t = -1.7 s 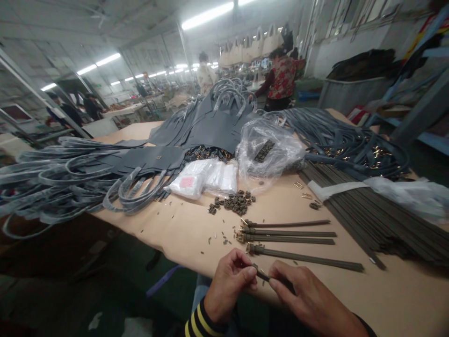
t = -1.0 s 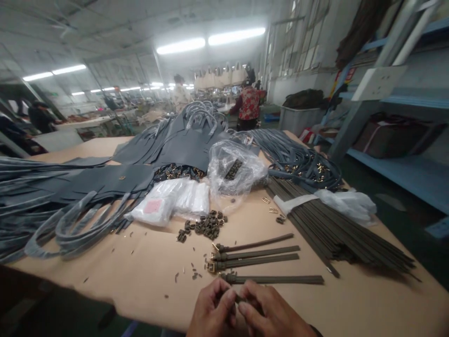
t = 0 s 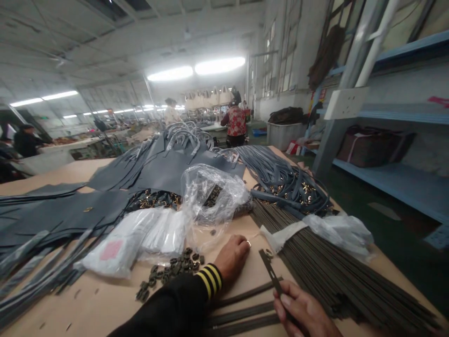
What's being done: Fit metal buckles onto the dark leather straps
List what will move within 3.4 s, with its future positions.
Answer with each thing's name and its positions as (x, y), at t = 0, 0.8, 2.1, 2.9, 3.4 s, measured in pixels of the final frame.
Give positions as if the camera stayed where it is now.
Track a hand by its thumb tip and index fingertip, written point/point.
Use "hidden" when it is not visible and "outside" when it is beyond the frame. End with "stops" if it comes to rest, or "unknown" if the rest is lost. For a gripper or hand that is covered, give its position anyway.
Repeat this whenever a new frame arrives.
dark leather strap: (282, 296) (283, 315) outside outside outside
gold metal buckle: (248, 242) hidden outside outside outside
gold metal buckle: (247, 253) (223, 267) (210, 292) stops
left hand: (249, 249)/(253, 252) (212, 272)/(216, 273) outside outside outside
right hand: (278, 292)/(273, 300) (272, 298)/(272, 305) outside outside outside

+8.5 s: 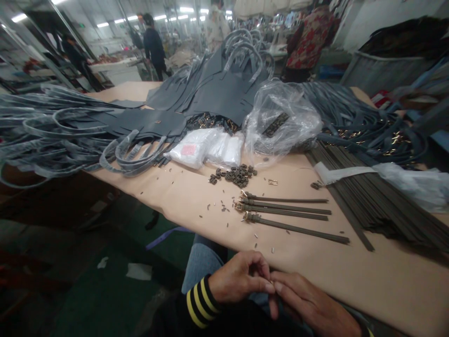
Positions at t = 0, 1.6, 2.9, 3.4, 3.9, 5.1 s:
dark leather strap: (279, 298) (318, 257) hidden hidden (299, 232) (302, 226)
left hand: (279, 291)/(268, 279) (257, 242)/(258, 251) unknown
right hand: (269, 281)/(274, 313) (260, 246)/(261, 254) unknown

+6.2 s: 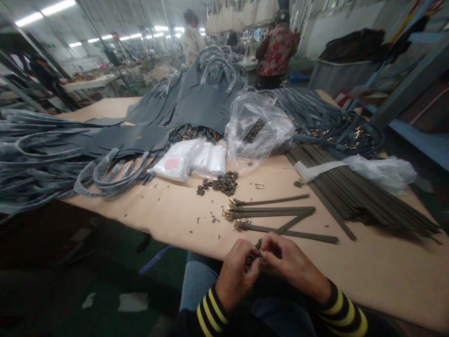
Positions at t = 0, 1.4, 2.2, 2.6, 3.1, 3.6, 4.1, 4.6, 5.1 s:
dark leather strap: (286, 227) (313, 264) (274, 261) (313, 246) (280, 214) (278, 220) (284, 220) stops
gold metal buckle: (250, 259) (241, 260) hidden hidden hidden hidden hidden (241, 226) (241, 226)
dark leather strap: hidden hidden hidden hidden hidden hidden (313, 239) (281, 275) (256, 259)
left hand: (255, 262)/(259, 260) (251, 261)/(253, 263) (259, 263)/(263, 264) (263, 235)/(267, 241) (259, 221)/(263, 223) (249, 229)/(255, 225) (258, 231)/(256, 220) (251, 242)/(252, 255) (207, 228)/(206, 237)
right hand: (263, 252)/(265, 255) (276, 266)/(277, 271) (264, 262)/(280, 276) (268, 238)/(272, 250) (317, 190)/(317, 191) (328, 201)/(326, 205) (327, 247)/(329, 254) (281, 277)/(276, 277) (299, 287)/(305, 292)

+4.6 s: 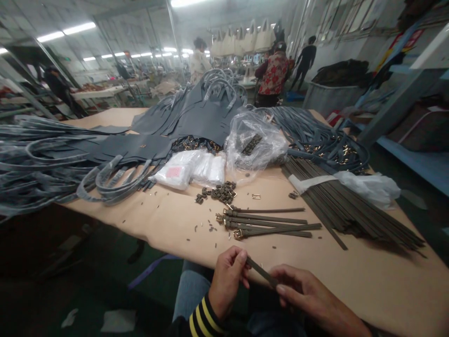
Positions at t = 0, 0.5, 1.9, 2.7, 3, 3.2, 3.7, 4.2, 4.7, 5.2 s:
dark leather strap: (275, 284) (251, 267) (252, 279) (247, 275) (247, 269) (247, 269) (261, 262) (250, 273) (263, 277) (255, 272)
left hand: (246, 250)/(247, 264) (205, 234)/(204, 244) (247, 266)/(250, 272) (248, 279)/(245, 283) (246, 277)/(251, 280) (244, 273)/(245, 270) (256, 301)/(254, 309) (237, 250)/(240, 260) (230, 249)/(231, 261) (232, 251)/(233, 263)
right hand: (274, 285)/(270, 286) (292, 295)/(298, 302) (251, 279)/(254, 280) (245, 278)/(249, 287) (245, 273)/(249, 278) (245, 272)/(248, 279) (252, 258)/(256, 263) (244, 268)/(248, 277) (267, 283)/(266, 292) (250, 273)/(242, 271)

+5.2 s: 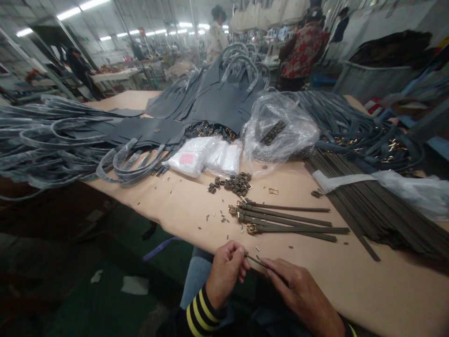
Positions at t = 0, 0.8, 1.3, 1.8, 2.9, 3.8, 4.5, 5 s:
dark leather strap: (270, 270) (260, 262) (262, 247) (269, 241) (287, 260) (280, 274) (282, 266) (307, 231)
small dark leather keeper loop: hidden hidden (213, 185) (237, 216) (261, 255) (268, 265) (269, 261) (302, 224)
left hand: (247, 245)/(246, 257) (254, 247)/(252, 260) (214, 190)/(216, 192) (240, 209)/(238, 217) (262, 251)/(256, 259) (265, 261)/(260, 263) (270, 252)/(263, 270) (276, 193)/(276, 195)
right hand: (265, 270)/(255, 266) (259, 258)/(266, 279) (259, 242)/(264, 261) (263, 239)/(262, 248) (275, 252)/(269, 261) (276, 271)/(281, 294) (272, 263)/(277, 282) (302, 224)/(300, 241)

